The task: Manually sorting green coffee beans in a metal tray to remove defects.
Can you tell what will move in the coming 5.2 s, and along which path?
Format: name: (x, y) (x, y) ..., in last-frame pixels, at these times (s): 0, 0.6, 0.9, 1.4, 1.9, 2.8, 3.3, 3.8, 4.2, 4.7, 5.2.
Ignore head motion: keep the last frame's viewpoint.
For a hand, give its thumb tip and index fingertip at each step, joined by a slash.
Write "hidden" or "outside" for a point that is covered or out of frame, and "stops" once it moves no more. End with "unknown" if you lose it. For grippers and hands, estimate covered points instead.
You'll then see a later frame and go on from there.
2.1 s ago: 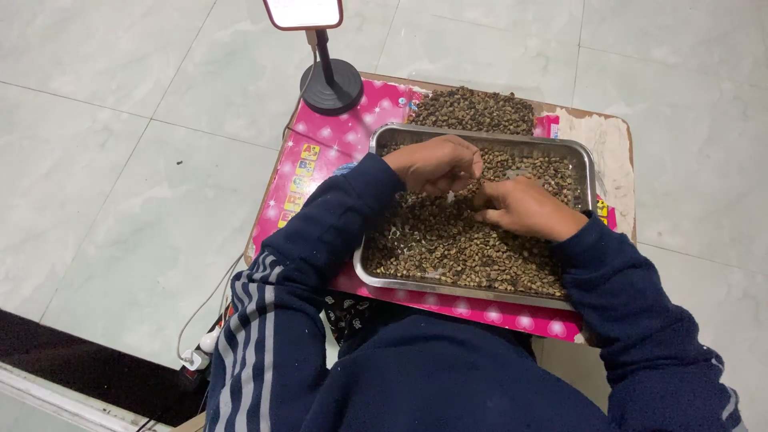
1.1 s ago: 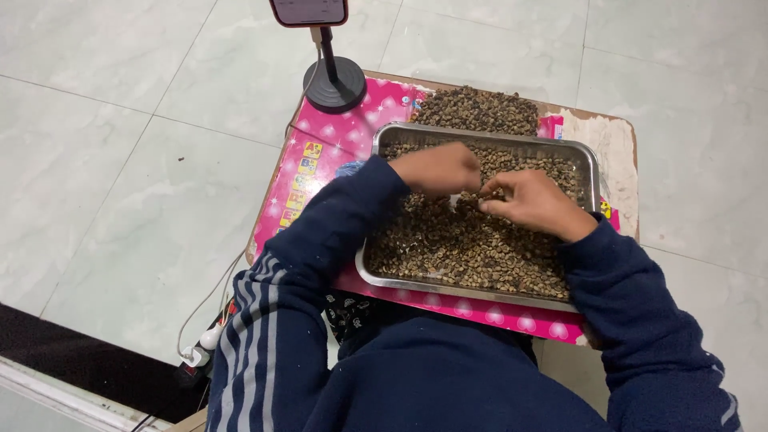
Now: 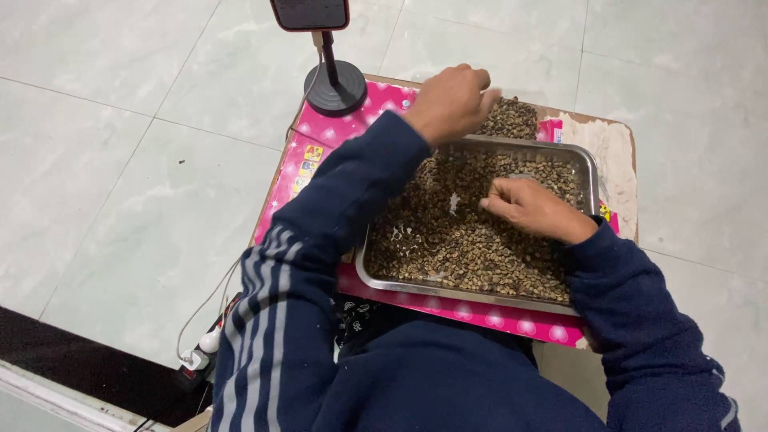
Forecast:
left hand: (495, 91)/(477, 102) outside outside (322, 57)/(309, 52) (438, 220)/(432, 224) (462, 202)/(464, 195) (475, 183)/(461, 193) (465, 197)/(465, 191) (459, 206)/(446, 208) (476, 169)/(479, 182) (451, 207)/(444, 211)
right hand: (485, 203)/(505, 211) (484, 200)/(506, 209) (485, 200)/(507, 209) (488, 190)/(507, 204) (486, 192)/(508, 205) (487, 198)/(491, 206) (489, 201)/(488, 196) (489, 196)/(494, 204) (497, 182)/(494, 189) (483, 217)/(482, 216) (484, 218)/(489, 214)

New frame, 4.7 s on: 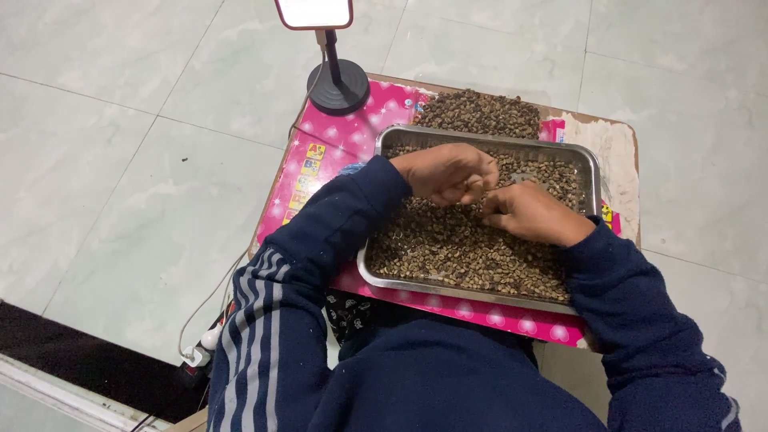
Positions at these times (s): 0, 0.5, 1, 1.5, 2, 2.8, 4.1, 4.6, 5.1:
left hand: (481, 170)/(484, 183) (455, 209)/(448, 213) (486, 192)/(476, 198) (457, 217)/(457, 208) (482, 217)/(468, 219) (452, 238)/(449, 236) (457, 209)/(445, 215) (474, 180)/(470, 188) (463, 194)/(449, 203)
right hand: (487, 219)/(485, 217) (488, 220)/(493, 216) (493, 196)/(503, 210) (489, 210)/(490, 206) (488, 226)/(495, 230) (490, 236)/(495, 235) (485, 233)/(490, 232) (497, 201)/(496, 212) (489, 226)/(488, 212)

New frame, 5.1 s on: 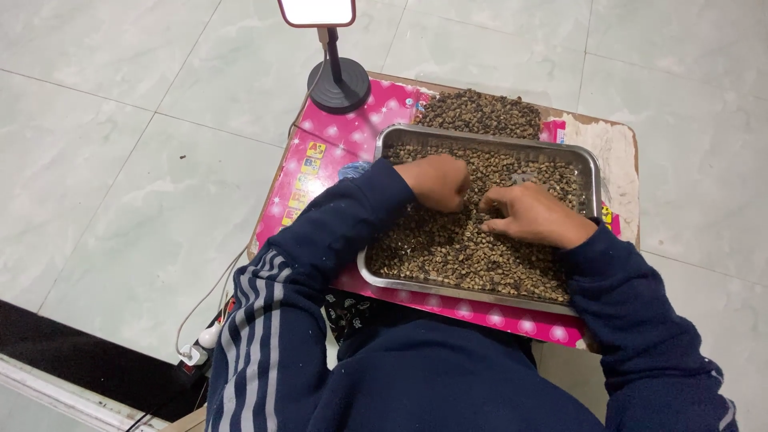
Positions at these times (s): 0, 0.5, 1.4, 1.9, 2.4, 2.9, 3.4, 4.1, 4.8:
left hand: (462, 194)/(449, 202) (478, 200)/(474, 209) (485, 185)/(486, 193) (457, 189)/(452, 186) (450, 200)/(439, 208) (477, 166)/(472, 168) (474, 177)/(465, 187) (452, 153)/(455, 138) (411, 191)/(410, 173)
right hand: (488, 226)/(487, 212) (496, 214)/(497, 215) (524, 179)/(519, 180) (493, 209)/(492, 196) (489, 223)/(490, 221) (497, 208)/(493, 213) (515, 178)/(518, 190) (615, 180)/(602, 153) (611, 260)/(594, 264)

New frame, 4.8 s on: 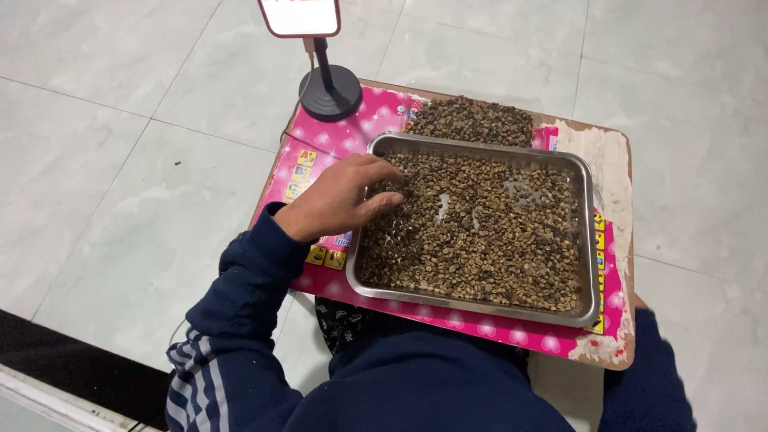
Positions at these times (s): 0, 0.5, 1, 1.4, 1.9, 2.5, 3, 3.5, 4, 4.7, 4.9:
left hand: (400, 200)/(400, 181) (397, 193)/(396, 179) (429, 240)/(435, 223) (442, 239)/(438, 230) (463, 201)/(462, 211) (445, 241)/(442, 234) (468, 209)/(456, 217) (445, 240)/(440, 236) (464, 239)/(462, 235) (466, 212)/(465, 218) (468, 210)/(471, 218)
right hand: (608, 266)/(591, 270) (659, 253)/(620, 233) (716, 225)/(717, 213) (488, 265)/(491, 239) (496, 217)/(486, 213) (484, 241)/(476, 227) (498, 222)/(491, 228) (481, 243)/(475, 238) (498, 218)/(488, 220) (485, 231)/(484, 237) (511, 208)/(501, 210)

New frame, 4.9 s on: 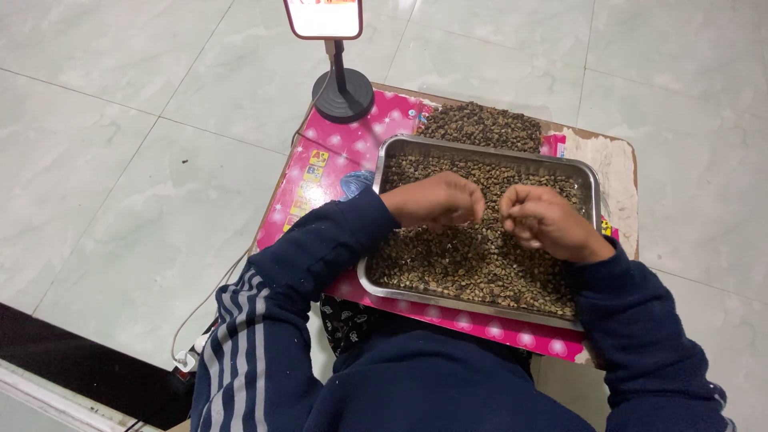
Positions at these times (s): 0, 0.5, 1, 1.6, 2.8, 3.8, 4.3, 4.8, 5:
left hand: (472, 213)/(475, 221) (455, 265)/(452, 255) (476, 209)/(467, 218) (447, 234)/(446, 227) (473, 150)/(459, 163) outside outside (452, 256)/(454, 239) (463, 239)/(457, 236)
right hand: (513, 212)/(504, 214) (484, 261)/(481, 248) (494, 227)/(490, 231) (488, 246)/(487, 237) (487, 231)/(495, 242) (484, 228)/(496, 235) (485, 227)/(494, 233) (491, 235)/(496, 226) (500, 218)/(506, 203)

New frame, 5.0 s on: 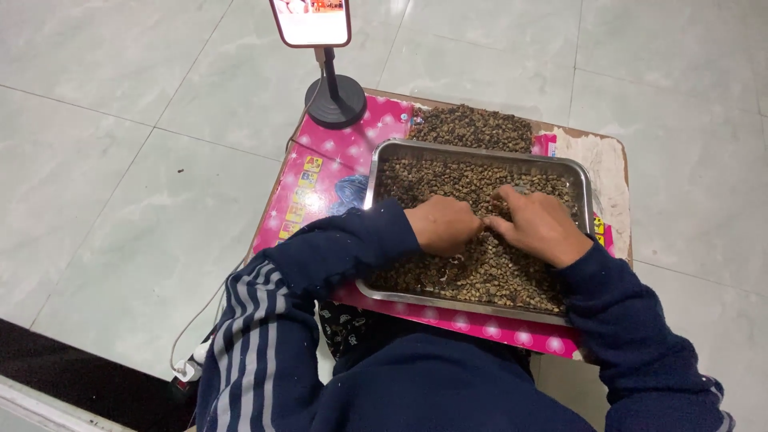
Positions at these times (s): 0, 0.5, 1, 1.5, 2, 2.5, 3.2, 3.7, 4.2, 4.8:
left hand: (459, 238)/(452, 234) (472, 186)/(474, 193) (453, 219)/(448, 218) (455, 251)/(450, 245) (473, 193)/(472, 198) (463, 231)/(448, 235) (449, 263)/(445, 254) (478, 202)/(459, 215) (473, 142)/(459, 157) (438, 186)/(450, 173)
right hand: (495, 216)/(500, 201) (495, 207)/(494, 213) (490, 222)/(491, 213) (494, 200)/(501, 216) (500, 204)/(508, 204) (492, 213)/(502, 224) (483, 245)/(483, 239) (483, 232)/(494, 249) (494, 202)/(500, 217) (526, 171)/(519, 152)

